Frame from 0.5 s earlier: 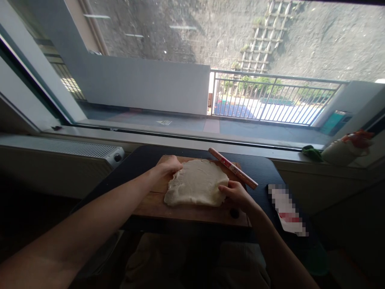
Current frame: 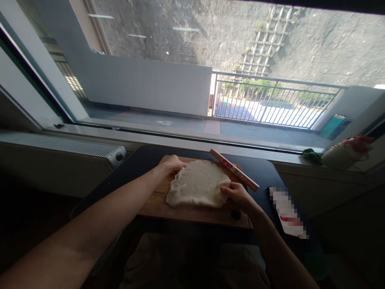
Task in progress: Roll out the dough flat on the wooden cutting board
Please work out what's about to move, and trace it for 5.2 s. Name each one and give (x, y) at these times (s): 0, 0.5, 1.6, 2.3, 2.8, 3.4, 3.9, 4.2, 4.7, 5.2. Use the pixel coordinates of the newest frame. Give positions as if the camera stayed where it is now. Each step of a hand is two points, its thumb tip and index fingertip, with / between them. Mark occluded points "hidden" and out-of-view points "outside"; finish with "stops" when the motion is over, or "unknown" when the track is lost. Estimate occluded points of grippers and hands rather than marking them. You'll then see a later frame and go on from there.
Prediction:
flat sheet of pale dough: (199, 184) (199, 184) (198, 185) (197, 185) (197, 183) (177, 155) (182, 184) (182, 184) (180, 183) (189, 180)
right hand: (220, 188)/(219, 189) (220, 188)/(219, 189) (214, 189)/(216, 189) (215, 190)/(216, 188) (215, 183)/(215, 180) (190, 134)/(191, 132) unknown

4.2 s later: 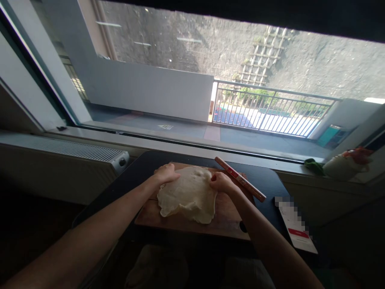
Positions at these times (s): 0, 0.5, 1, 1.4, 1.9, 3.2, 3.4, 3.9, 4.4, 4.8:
flat sheet of pale dough: (188, 193) (190, 192) (197, 188) (198, 186) (201, 194) (200, 192) (200, 192) (200, 196) stops
left hand: (179, 176)/(175, 174) (183, 173)/(185, 168) (184, 171)/(184, 163) (191, 207)/(193, 207) (193, 216)/(202, 209) (200, 222)/(203, 223) (201, 227)/(203, 229) (202, 173)/(202, 169) (204, 172)/(200, 168) (201, 166)/(201, 167)
right hand: (211, 185)/(212, 181) (214, 176)/(214, 176) (221, 177)/(222, 177) (216, 198)/(222, 201) (228, 199)/(228, 194) (216, 224)/(213, 226) (217, 227)/(214, 230) (226, 182)/(231, 190) (219, 180)/(220, 183) (217, 173)/(217, 168)

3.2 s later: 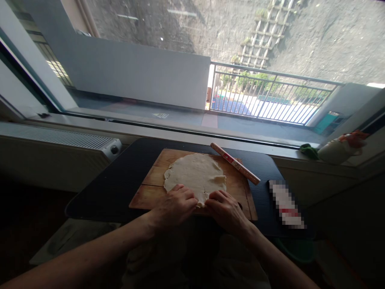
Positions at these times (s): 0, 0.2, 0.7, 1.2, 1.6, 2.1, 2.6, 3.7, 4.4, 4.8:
wooden rolling pin with red label: (235, 163) (235, 163) (235, 163) (235, 163) (235, 163) (235, 163) (235, 158) (219, 171) (213, 177) (194, 165)
left hand: (194, 205)/(197, 206) (194, 209)/(196, 211) (196, 159)/(196, 155) (198, 158)/(195, 154) (195, 152)/(195, 153) (186, 156)/(182, 157) (170, 170)/(168, 170) (183, 200)/(191, 186) (188, 205)/(190, 204) (179, 153)/(180, 155)
right hand: (210, 206)/(207, 208) (211, 209)/(208, 211) (221, 167)/(226, 175) (214, 165)/(214, 168) (212, 159)/(212, 154) (218, 161)/(217, 163) (240, 167)/(242, 167) (234, 185)/(233, 182) (230, 189)/(229, 186) (211, 173)/(210, 170)

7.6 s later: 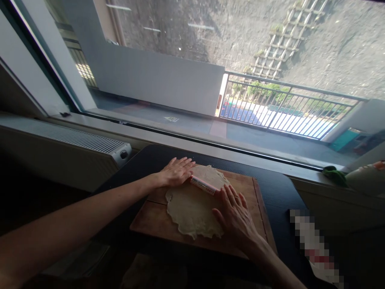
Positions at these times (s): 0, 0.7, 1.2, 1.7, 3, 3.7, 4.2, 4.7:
left hand: (194, 171)/(196, 163) (198, 166)/(197, 159) (199, 166)/(197, 160) (204, 166)/(200, 159) (207, 163)/(201, 156) (204, 172)/(200, 162) (207, 168)/(202, 159) (208, 166)/(202, 158)
right hand: (216, 207)/(221, 187) (219, 194)/(225, 180) (217, 198)/(223, 182) (216, 202)/(223, 184) (218, 194)/(225, 180) (212, 216)/(220, 193) (215, 207)/(222, 187) (216, 201)/(222, 184)

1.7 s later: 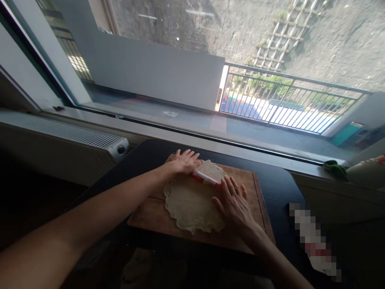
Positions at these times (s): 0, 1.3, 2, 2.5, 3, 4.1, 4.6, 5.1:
wooden rolling pin with red label: (206, 178) (208, 176) (206, 186) (207, 183) (208, 179) (206, 186) (205, 177) (233, 163)
left hand: (203, 161)/(199, 155) (206, 158)/(200, 152) (203, 168)/(199, 158) (206, 163)/(201, 154) (207, 162)/(201, 153) (204, 171)/(202, 159) (202, 158)/(203, 153) (174, 170)/(173, 172)
right hand: (215, 198)/(222, 180) (217, 190)/(224, 175) (211, 211)/(219, 189) (213, 203)/(221, 183) (215, 197)/(221, 180) (211, 211)/(219, 188) (215, 190)/(220, 176) (244, 187)/(245, 183)

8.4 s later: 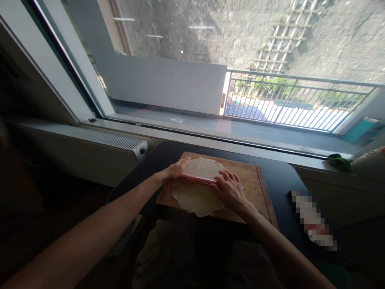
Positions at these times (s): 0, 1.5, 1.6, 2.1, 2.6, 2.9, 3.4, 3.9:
wooden rolling pin with red label: (203, 181) (202, 184) (203, 182) (198, 176) (204, 167) (206, 162) (216, 160) (222, 158)
left hand: (188, 159)/(191, 158) (160, 181)/(164, 180) (160, 184)/(165, 182) (163, 189)/(166, 187) (167, 186)/(171, 184) (175, 180)/(177, 177) (189, 167)/(189, 168) (198, 164)/(197, 162)
right hand: (214, 184)/(215, 179) (215, 189)/(210, 184) (215, 186)/(209, 181) (212, 178)/(204, 176) (212, 171)/(206, 168) (215, 169)/(209, 166) (222, 163)/(220, 163) (229, 162)/(227, 163)

